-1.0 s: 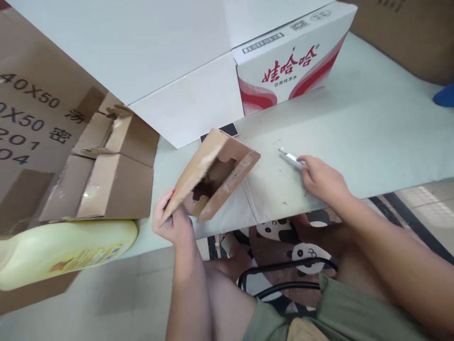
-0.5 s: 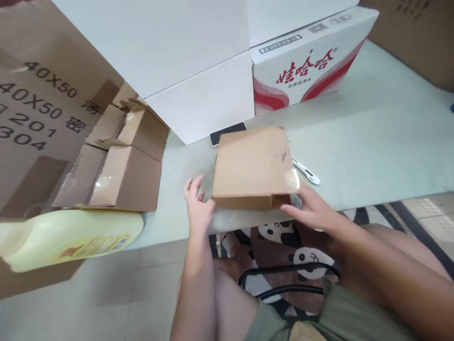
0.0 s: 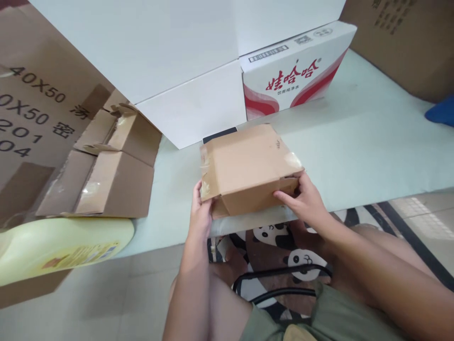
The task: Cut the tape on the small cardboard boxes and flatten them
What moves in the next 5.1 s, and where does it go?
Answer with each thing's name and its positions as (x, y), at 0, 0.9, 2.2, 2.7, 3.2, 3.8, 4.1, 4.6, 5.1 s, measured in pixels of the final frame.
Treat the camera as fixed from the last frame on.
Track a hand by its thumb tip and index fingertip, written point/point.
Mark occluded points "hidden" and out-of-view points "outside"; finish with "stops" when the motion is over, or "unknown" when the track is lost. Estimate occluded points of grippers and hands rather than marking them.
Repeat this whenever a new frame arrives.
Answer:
small brown cardboard box: (250, 170) (241, 204) (350, 78) (350, 78) (350, 78) (350, 78) (350, 78) (350, 78) hidden
small brown cardboard box: (103, 185) (103, 185) (103, 185) (103, 185) (116, 185) (223, 221) (232, 201) (216, 197) (223, 186)
left hand: (213, 193)/(206, 180) (197, 196)/(200, 201) (203, 188)/(208, 188) (143, 215)/(140, 217) (117, 238)/(108, 246) (144, 211)/(157, 200) (163, 206)/(179, 191) (159, 193)/(167, 189) (183, 206)/(203, 200)
right hand: (274, 191)/(281, 180) (289, 178)/(285, 182) unknown

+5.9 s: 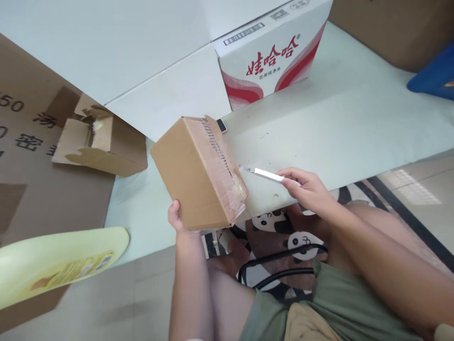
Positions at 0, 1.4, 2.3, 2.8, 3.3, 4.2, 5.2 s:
white utility knife: (266, 174) (258, 197) (270, 171) (266, 172) (265, 172) (280, 163) (287, 173)
small brown cardboard box: (199, 173) (198, 173) (211, 186) (210, 186) (212, 186) (197, 167) (229, 176)
left hand: (173, 200)/(186, 187) (178, 199)/(185, 186) (183, 202)/(192, 186) (189, 202)/(193, 185) (194, 204)/(196, 188) (187, 186)/(201, 180) (189, 194)/(194, 186)
right hand: (281, 179)/(274, 182) (269, 199)/(256, 195) (289, 182)/(271, 172) (285, 183)/(268, 175) (282, 185)/(267, 171) (281, 177)/(275, 162) (258, 213)/(254, 178)

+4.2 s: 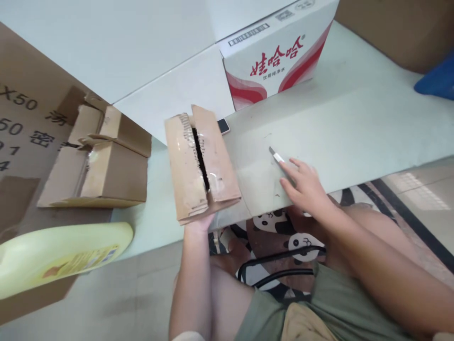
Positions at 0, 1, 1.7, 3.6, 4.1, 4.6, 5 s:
white utility knife: (282, 163) (288, 181) stops
small brown cardboard box: (200, 166) (234, 174) (245, 172) (263, 241) (233, 182) (394, 75) (365, 5)
left hand: (190, 183)/(203, 178) (192, 191)/(196, 183) (194, 204)/(203, 201) unknown
right hand: (282, 177)/(277, 162) (258, 212)/(255, 177) unknown

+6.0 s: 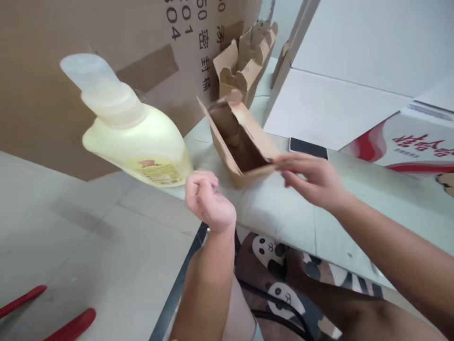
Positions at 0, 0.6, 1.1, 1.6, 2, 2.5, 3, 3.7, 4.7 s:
white utility knife: (386, 230) (386, 230) (386, 230) (386, 230) (386, 230) (386, 230) (401, 230) (391, 230) (411, 225)
small brown cardboard box: (240, 140) (329, 226) (330, 207) (298, 195) (331, 190) (298, 184) (292, 186) (291, 188) (298, 188)
left hand: (206, 181)/(215, 190) (307, 177)/(311, 172) (322, 183)/(301, 159) (293, 171)/(294, 166) (303, 182)/(295, 179) (297, 182)/(298, 185) (297, 183)/(298, 184) (304, 190)/(298, 187) (316, 186)/(311, 187)
right hand: (283, 173)/(274, 180) (415, 305)/(402, 307) (377, 235)/(431, 223) (372, 233)/(360, 220) (388, 255)/(399, 215) (394, 236)/(379, 220) (404, 237)/(378, 229) (395, 242)/(375, 223) (388, 238)/(382, 215)

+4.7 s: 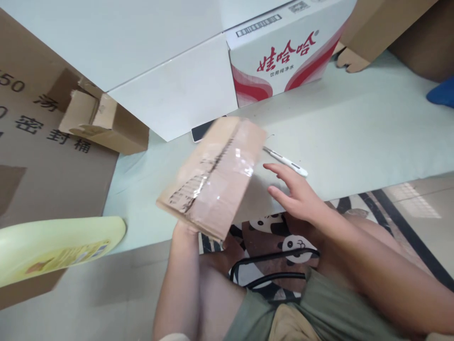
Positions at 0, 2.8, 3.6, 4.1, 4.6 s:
small brown cardboard box: (214, 178) (227, 197) outside (379, 19) (379, 19)
small brown cardboard box: (105, 123) (105, 123) (105, 123) (105, 123) (115, 171)
left hand: (195, 183)/(203, 180) (173, 189)/(181, 190) (190, 190)/(197, 191) (174, 188)/(182, 189) unknown
right hand: (268, 186)/(260, 166) (278, 172)/(278, 163) outside (269, 113)/(270, 111) (88, 205)/(89, 212)

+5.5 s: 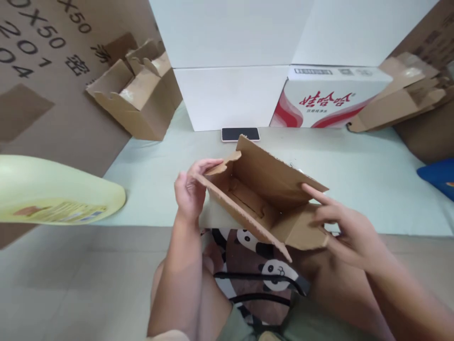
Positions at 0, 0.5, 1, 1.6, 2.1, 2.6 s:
white utility knife: (309, 180) (309, 180) (309, 180) (309, 180) (300, 175) (290, 178)
small brown cardboard box: (261, 197) (245, 194) (231, 167) (236, 172) (226, 174) (222, 172)
left hand: (184, 168)/(214, 164) (221, 176)/(217, 159) (193, 166)/(198, 161) (216, 184)/(224, 181) (209, 186)/(213, 180) (211, 189)/(213, 176)
right hand: (311, 223)/(309, 223) (298, 204)/(284, 197) (279, 204)/(269, 184) (299, 198)/(290, 183) (307, 184)/(300, 186) (304, 189)/(290, 180)

